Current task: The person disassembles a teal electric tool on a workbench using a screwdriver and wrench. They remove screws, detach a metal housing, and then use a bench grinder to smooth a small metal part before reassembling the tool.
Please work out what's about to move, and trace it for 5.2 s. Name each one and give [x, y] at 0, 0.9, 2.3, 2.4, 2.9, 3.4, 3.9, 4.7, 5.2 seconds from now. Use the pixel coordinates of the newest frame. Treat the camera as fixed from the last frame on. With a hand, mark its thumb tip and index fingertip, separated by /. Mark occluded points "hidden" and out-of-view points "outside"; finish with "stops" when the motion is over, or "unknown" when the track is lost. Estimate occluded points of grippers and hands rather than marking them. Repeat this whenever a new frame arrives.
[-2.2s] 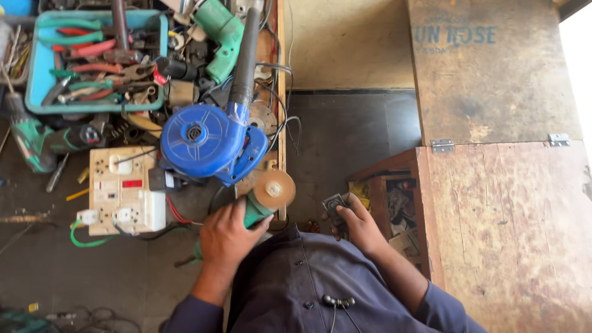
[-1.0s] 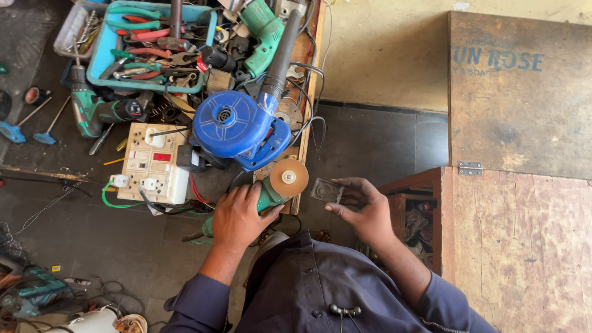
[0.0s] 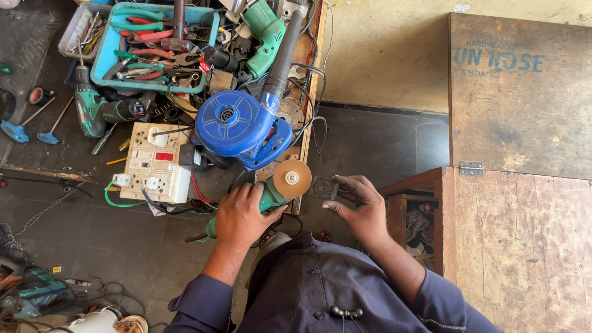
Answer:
small square metal part: [325, 189] [343, 190] [312, 188] [312, 187] [313, 187] [308, 190] [303, 193] [329, 226] [331, 221]
right hand: [325, 204]/[335, 177] [345, 201]/[354, 190] [314, 207]/[313, 189] [315, 205]/[313, 187] [317, 204]/[312, 188] [313, 206]/[306, 189] [310, 210]/[303, 192] [347, 217]/[322, 209] [349, 211]/[326, 209]

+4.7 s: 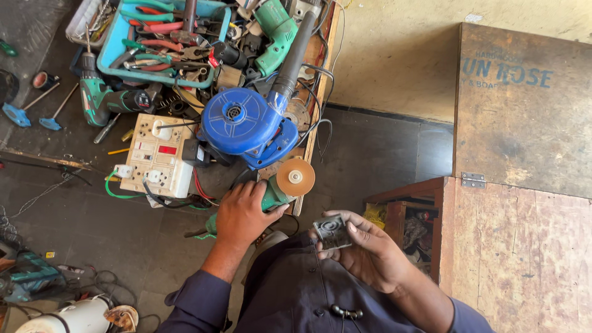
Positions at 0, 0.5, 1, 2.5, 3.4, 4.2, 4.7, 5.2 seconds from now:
green angle grinder with brown disc: [272, 193] [272, 193] [272, 192] [273, 192] [264, 194] [258, 199] stops
small square metal part: [332, 232] [335, 227] [319, 191] [333, 219] [319, 247] [249, 282] outside outside
left hand: [284, 207]/[263, 186] [285, 206]/[264, 186] [284, 206]/[262, 186] [281, 206]/[262, 184] [263, 215]/[256, 181] [230, 278]/[222, 269] outside outside
right hand: [352, 224]/[326, 214] [353, 217]/[330, 214] [317, 208]/[317, 188] [352, 219]/[331, 201] [339, 243]/[315, 233] [268, 274]/[255, 268] outside outside

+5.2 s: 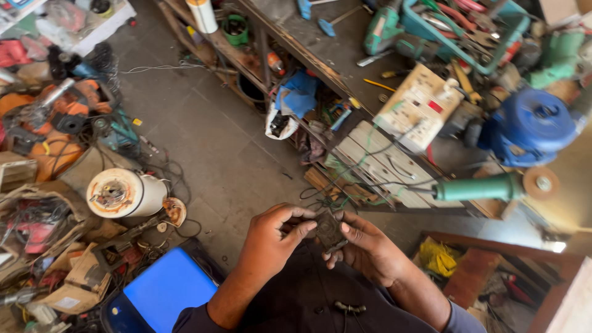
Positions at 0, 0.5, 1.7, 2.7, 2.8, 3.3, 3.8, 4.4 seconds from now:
small square metal part: [328, 231] [253, 120] outside outside outside outside hidden hidden
left hand: [312, 224]/[310, 213] [234, 109]/[227, 104] outside outside outside outside outside outside
right hand: [345, 224]/[326, 221] [267, 116]/[259, 117] outside outside outside outside outside outside

